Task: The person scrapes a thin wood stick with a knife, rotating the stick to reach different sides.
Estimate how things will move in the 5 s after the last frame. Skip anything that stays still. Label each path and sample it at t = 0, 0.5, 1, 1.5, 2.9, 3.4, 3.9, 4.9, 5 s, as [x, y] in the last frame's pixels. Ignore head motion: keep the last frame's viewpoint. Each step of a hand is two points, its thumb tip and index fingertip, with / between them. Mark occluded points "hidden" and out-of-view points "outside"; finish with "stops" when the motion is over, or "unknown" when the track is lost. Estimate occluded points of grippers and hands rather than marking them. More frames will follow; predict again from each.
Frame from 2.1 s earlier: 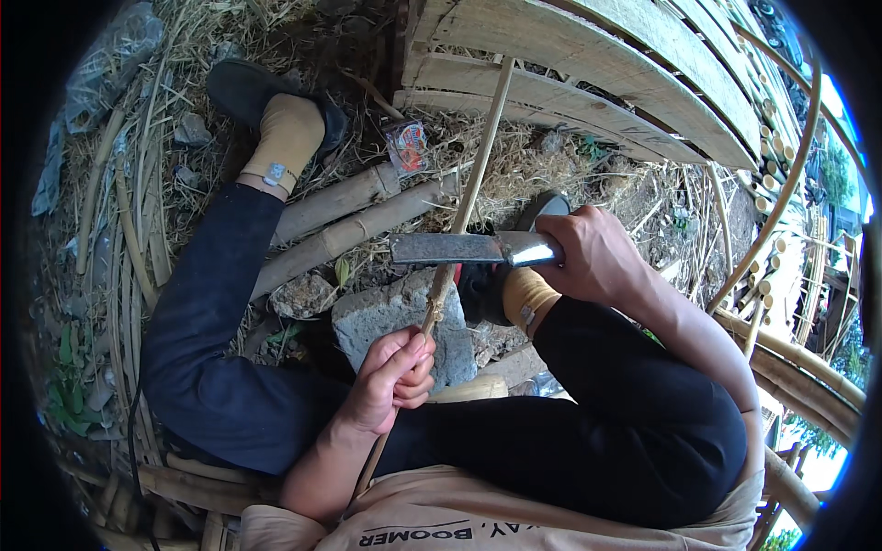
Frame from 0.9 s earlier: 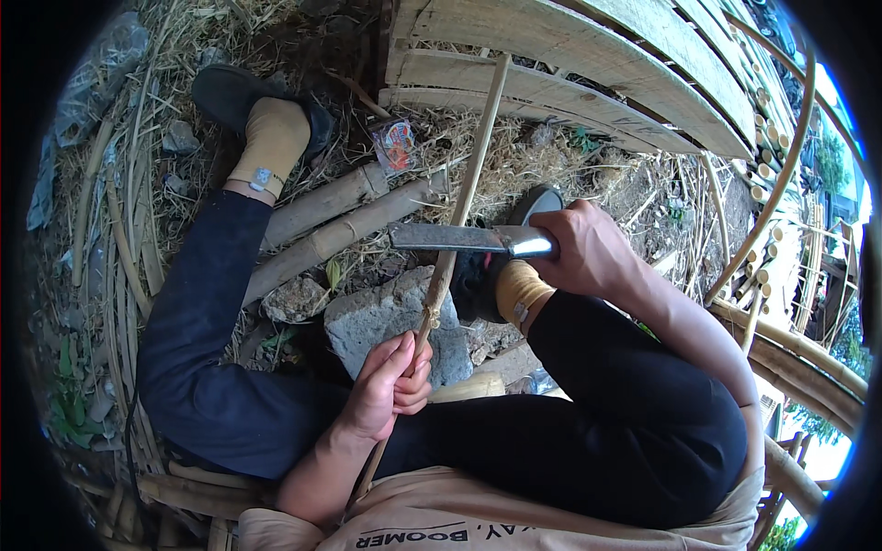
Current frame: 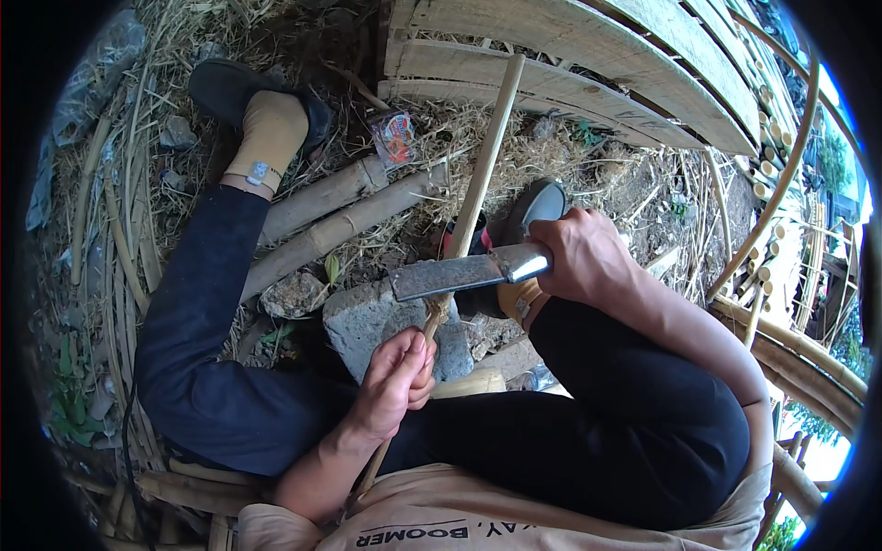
thin bamboo stick: [448, 275] [474, 295] [438, 282] [430, 278] [438, 278] [439, 278] [441, 274] stops
broad-bladed metal knife: [478, 271] [540, 184] [502, 208] [482, 213] [514, 151] [478, 219] [504, 178] [495, 199] [500, 197]
left hand: [417, 334]/[426, 363] [441, 351]/[441, 380] [412, 339]/[417, 371] [408, 326]/[415, 357] [418, 329]/[423, 361] stops
right hand: [544, 265]/[539, 247] [587, 217]/[587, 211] [558, 233]/[565, 220] [538, 238]/[539, 217] [575, 181]/[572, 176] [546, 233]/[545, 224] [570, 187]/[571, 185] [555, 214]/[557, 199] [560, 210]/[562, 195]

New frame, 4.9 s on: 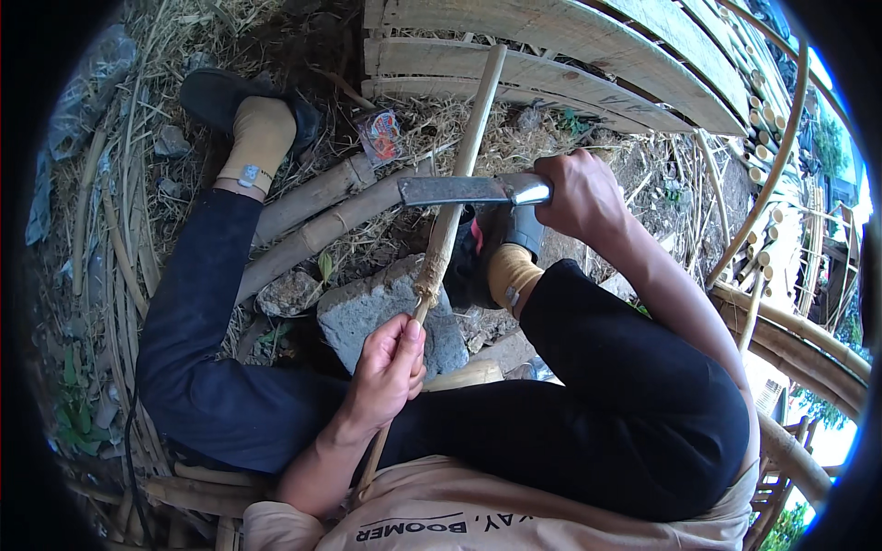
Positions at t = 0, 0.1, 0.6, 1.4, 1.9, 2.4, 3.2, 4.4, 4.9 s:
thin bamboo stick: [434, 268] [434, 268] [434, 276] [416, 267] [414, 261] [424, 266] [405, 247] [422, 257] [421, 253]
broad-bladed metal knife: [482, 190] [487, 187] [488, 216] [460, 212] [476, 174] [493, 157] [445, 191] [478, 146] [464, 191]
right hand: [543, 202]/[545, 187] [547, 198]/[549, 183] [547, 224]/[547, 216] [525, 217]/[530, 207] [544, 188]/[546, 180] [556, 177]/[557, 175] [507, 216]/[520, 204] [533, 175]/[530, 163] [526, 203]/[522, 197]

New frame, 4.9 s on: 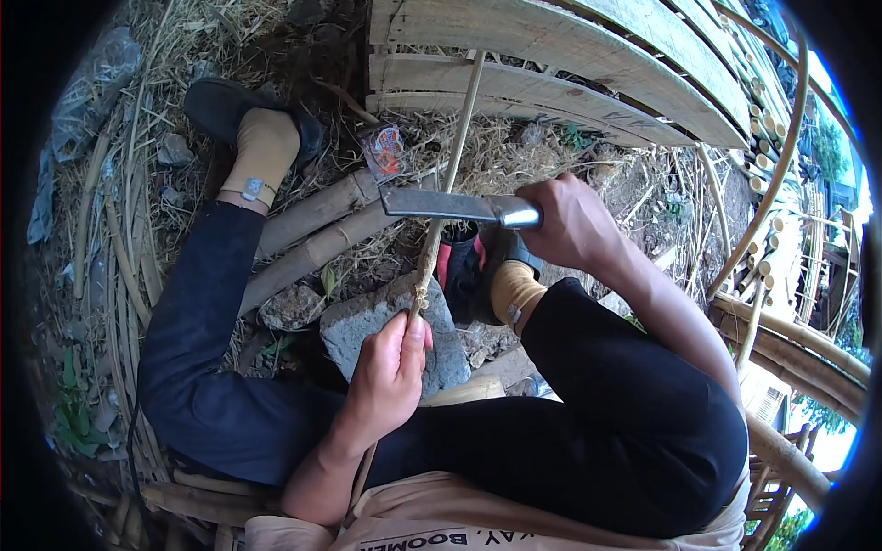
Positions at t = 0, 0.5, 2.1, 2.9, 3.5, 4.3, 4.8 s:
thin bamboo stick: [426, 270] [421, 268] [441, 279] [435, 279] [407, 270] [427, 264] [415, 266]
broad-bladed metal knife: [469, 208] [465, 194] [500, 168] [474, 232] [467, 229] [465, 223] [471, 198]
left hand: [420, 320]/[423, 350] [415, 317]/[418, 348] [437, 325]/[428, 339] [412, 323]/[417, 357] [393, 308]/[404, 336] [402, 318]/[416, 350] [397, 317]/[411, 346]
right hand: [530, 220]/[526, 214] [535, 202]/[534, 189] [562, 194]/[567, 189] [547, 238]/[546, 224] [528, 238]/[530, 228] [529, 225]/[525, 218] [532, 212]/[533, 199]

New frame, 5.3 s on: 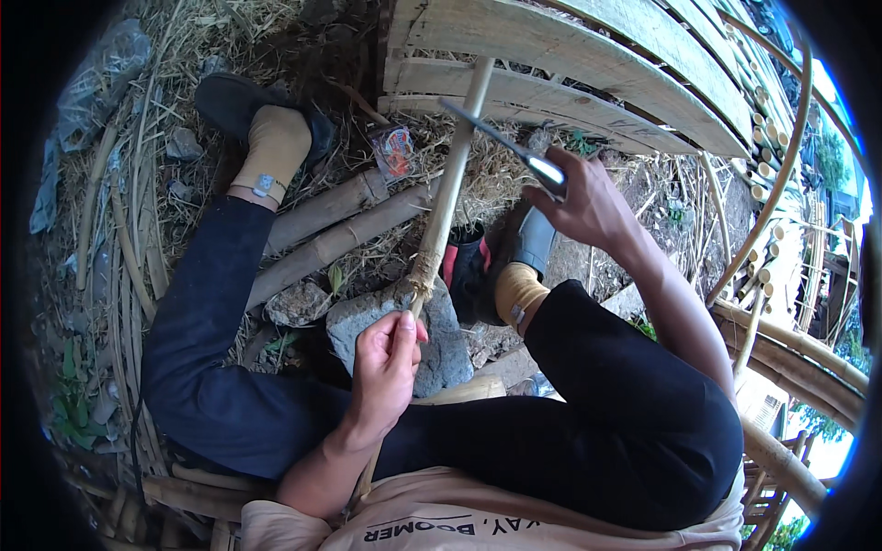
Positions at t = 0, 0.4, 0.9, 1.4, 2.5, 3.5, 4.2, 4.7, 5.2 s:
broad-bladed metal knife: [513, 147] [466, 216] [510, 144] [455, 232] [453, 200] [495, 189] [499, 162] [480, 196] [519, 144]
right hand: [532, 189]/[548, 179] [522, 226]/[525, 215] [558, 176]/[556, 170] [517, 238]/[516, 226] [522, 216]/[523, 206] [547, 209]/[547, 198] [561, 175]/[560, 164] [541, 209]/[541, 199] [574, 163]/[575, 155]

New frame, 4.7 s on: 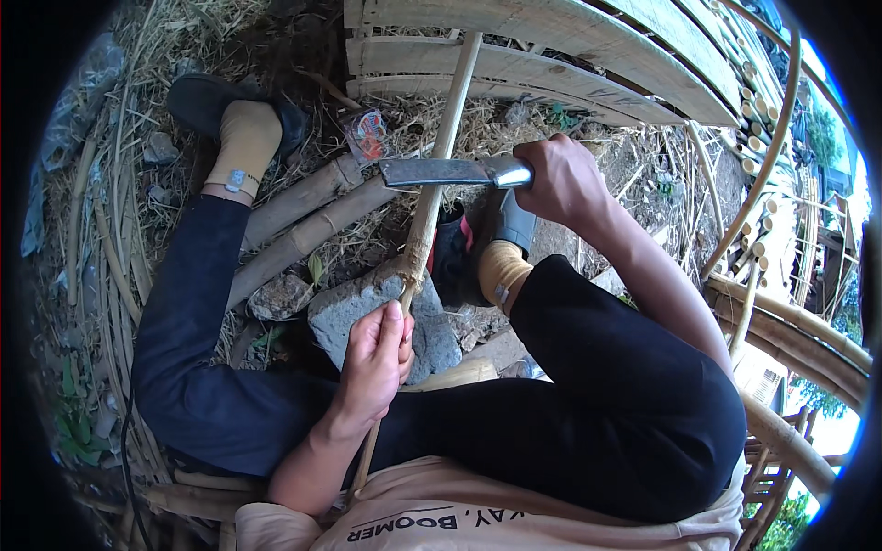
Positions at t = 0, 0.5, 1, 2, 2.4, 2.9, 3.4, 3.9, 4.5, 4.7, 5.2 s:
thin bamboo stick: [418, 251] [420, 254] [423, 255] [421, 257] [433, 261] [437, 268] [425, 263] [423, 262] [426, 267] stops
broad-bladed metal knife: [463, 172] [503, 118] [481, 149] [549, 108] [474, 168] [535, 114] [475, 170] [473, 168] [493, 137] [492, 134] [488, 149]
left hand: [394, 299]/[407, 336] [399, 299]/[409, 334] [397, 299]/[410, 335] [394, 304]/[403, 342] [407, 306]/[411, 343] [410, 313]/[411, 351] [399, 311]/[405, 349] stops
right hand: [527, 183]/[527, 173] [561, 135]/[562, 126] [539, 169]/[539, 163] [585, 136]/[581, 128] [535, 183]/[536, 171] [580, 145]/[578, 136] [541, 180]/[543, 167] [525, 185]/[527, 172] [539, 162]/[541, 152] [543, 156]/[544, 143] [542, 170]/[541, 163]

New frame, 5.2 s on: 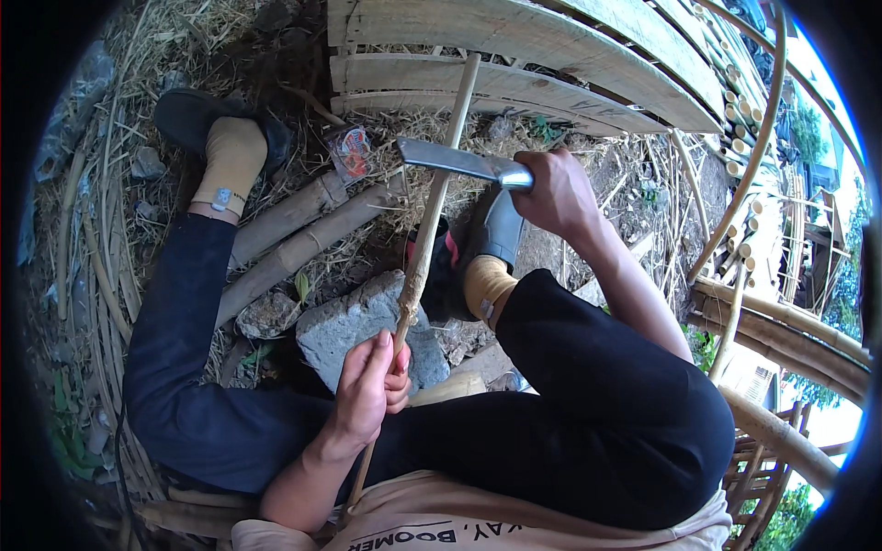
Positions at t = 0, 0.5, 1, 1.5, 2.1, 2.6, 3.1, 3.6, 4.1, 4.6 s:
thin bamboo stick: [413, 287] [420, 287] [409, 292] [426, 296] [404, 292] [403, 293] [398, 287] [394, 290] [390, 294] [381, 290]
broad-bladed metal knife: [470, 164] [512, 108] [478, 165] [507, 124] [464, 140] [492, 116] [469, 121] [463, 120] [463, 115] [471, 85]
left hand: [384, 329]/[400, 365] [397, 334]/[406, 371] [385, 335]/[396, 374] [402, 345]/[412, 381] [384, 336]/[393, 374] [382, 338]/[390, 376] [376, 334]/[384, 371] unknown
right hand: [524, 184]/[523, 176] [552, 149]/[551, 139] [533, 184]/[535, 175] [555, 155]/[551, 146] [523, 172]/[527, 167] [538, 155]/[539, 149] [526, 155]/[525, 146] [521, 153]/[523, 143] [517, 147]/[518, 139] [521, 123]/[529, 119]

